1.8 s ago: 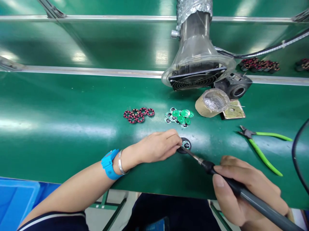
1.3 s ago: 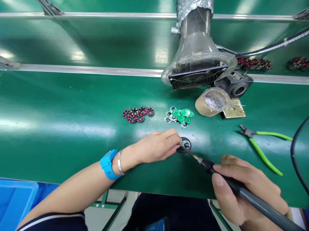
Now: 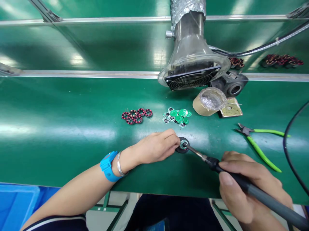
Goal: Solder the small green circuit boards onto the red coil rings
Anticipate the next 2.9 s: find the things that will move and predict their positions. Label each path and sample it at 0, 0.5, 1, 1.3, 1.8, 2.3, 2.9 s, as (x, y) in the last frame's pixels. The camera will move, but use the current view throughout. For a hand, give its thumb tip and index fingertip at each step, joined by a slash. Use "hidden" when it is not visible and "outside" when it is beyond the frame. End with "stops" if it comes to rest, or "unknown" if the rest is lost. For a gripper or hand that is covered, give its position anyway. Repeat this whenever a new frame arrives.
soldering iron: (245, 185) (235, 185) (251, 189) (264, 188) (283, 185) outside hidden
left hand: (176, 146)/(177, 146) (177, 146)/(177, 146) (176, 146)/(177, 146) (175, 146)/(176, 146) (176, 146)/(178, 148) (173, 113)/(174, 113) unknown
right hand: (220, 171)/(223, 168) (212, 173)/(213, 168) (225, 174)/(228, 168) (236, 174)/(244, 162) (249, 167)/(268, 148) unknown

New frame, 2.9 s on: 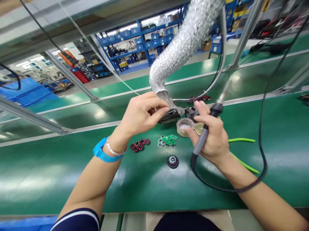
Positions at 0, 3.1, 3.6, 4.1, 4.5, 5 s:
soldering iron: (209, 125) hidden hidden (201, 145) (199, 154) (199, 165)
solder wire: (138, 94) (141, 113) (141, 113) (141, 113) (138, 151) (135, 152)
bunch of red coil rings: (178, 109) (178, 109) (130, 113) (147, 129) stops
left hand: (164, 107)/(166, 109) (144, 116)/(141, 106) (137, 117)/(137, 114) (131, 130)/(135, 125) (159, 152)/(160, 155) (158, 161)/(158, 163)

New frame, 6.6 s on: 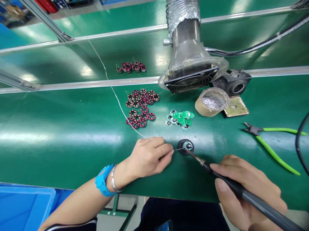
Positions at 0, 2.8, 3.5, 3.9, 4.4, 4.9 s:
soldering iron: (240, 191) (288, 187) (246, 194) (240, 190) (260, 192) (208, 158)
solder wire: (134, 129) (148, 43) stops
left hand: (171, 150)/(170, 151) (182, 149)/(182, 146) (180, 148)/(181, 150) (180, 148)/(181, 149) (180, 148)/(181, 149) (181, 153)/(183, 151)
right hand: (221, 180)/(215, 171) (241, 162)/(273, 152) (217, 176)/(219, 170) (213, 174)/(213, 168) (225, 173)/(231, 162) (193, 147)/(186, 143)

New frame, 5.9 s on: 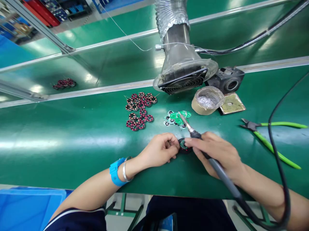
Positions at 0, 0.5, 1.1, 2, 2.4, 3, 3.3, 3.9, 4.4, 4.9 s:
soldering iron: (212, 161) (241, 167) (234, 166) (251, 164) (230, 157) (210, 159) (207, 162) (245, 173) (240, 174) (236, 173)
left hand: (177, 149)/(177, 149) (178, 151)/(178, 150) (176, 150)/(178, 150) (177, 150)/(177, 149) (191, 155)/(187, 144) (184, 150)/(181, 151) (181, 151)/(180, 151) stops
right hand: (197, 150)/(187, 141) (219, 161)/(213, 156) (214, 160)/(206, 154) (224, 156)/(221, 143) (205, 144)/(204, 138) (193, 150)/(188, 145) (194, 152)/(184, 148) (219, 160)/(208, 147) (218, 166)/(211, 160) (215, 164)/(206, 159)

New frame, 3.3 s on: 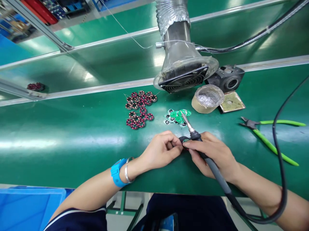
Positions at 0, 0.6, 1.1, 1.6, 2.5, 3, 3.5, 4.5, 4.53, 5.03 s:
soldering iron: (208, 159) (246, 168) (241, 170) (236, 170) (240, 170) (208, 154) (213, 153) (208, 154) (207, 154) (212, 156)
coil ring with green board attached: (185, 142) (187, 144) (187, 143) (187, 144) (187, 144) (186, 144) (191, 146) (176, 166) (175, 166) (171, 164)
left hand: (181, 149)/(180, 149) (179, 148)/(179, 149) (180, 148)/(179, 149) (180, 149)/(179, 150) (180, 147)/(179, 149) (181, 148)/(180, 148) (183, 149)/(186, 146) (175, 172)/(176, 168) (172, 173)/(175, 168) (152, 119)/(154, 109)
right hand: (194, 149)/(185, 146) (219, 157)/(209, 144) (219, 163)/(212, 156) (215, 161)/(207, 156) (217, 161)/(209, 154) (192, 148)/(188, 141) (194, 150)/(193, 141) (196, 150)/(187, 142) (196, 150)/(187, 141) (197, 148)/(190, 142)

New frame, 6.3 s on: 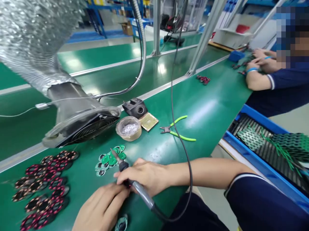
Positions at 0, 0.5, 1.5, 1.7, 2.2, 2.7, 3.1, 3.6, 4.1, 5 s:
soldering iron: (135, 185) (137, 185) (144, 168) (140, 169) (144, 175) (138, 193) (137, 186) (135, 190) (132, 197) (138, 222)
round black fixture: (126, 188) (127, 186) (122, 192) (122, 192) (122, 195) (120, 199) (118, 196) (117, 197) (115, 195) (121, 190)
single red coil ring: (128, 184) (127, 186) (122, 192) (122, 192) (122, 193) (120, 198) (120, 196) (119, 196) (117, 198) (123, 191)
small green circuit board: hidden hidden (118, 172) (123, 167) (120, 185) (118, 193) (122, 192) (121, 192) (118, 195) (125, 188)
left hand: (114, 203)/(127, 194) (96, 193)/(103, 190) (104, 179)/(108, 176) (101, 185)/(109, 178) (118, 193)/(120, 189) (114, 193)/(117, 196) (116, 197)/(118, 194) (117, 196)/(119, 196) stops
right hand: (130, 193)/(115, 184) (125, 193)/(118, 182) (131, 168)/(123, 165) (130, 169)/(123, 165) (127, 176)/(122, 174) (127, 190)/(111, 199) (124, 199)/(117, 187) (126, 191)/(113, 191) (121, 190)/(108, 198) (134, 213)/(119, 220)

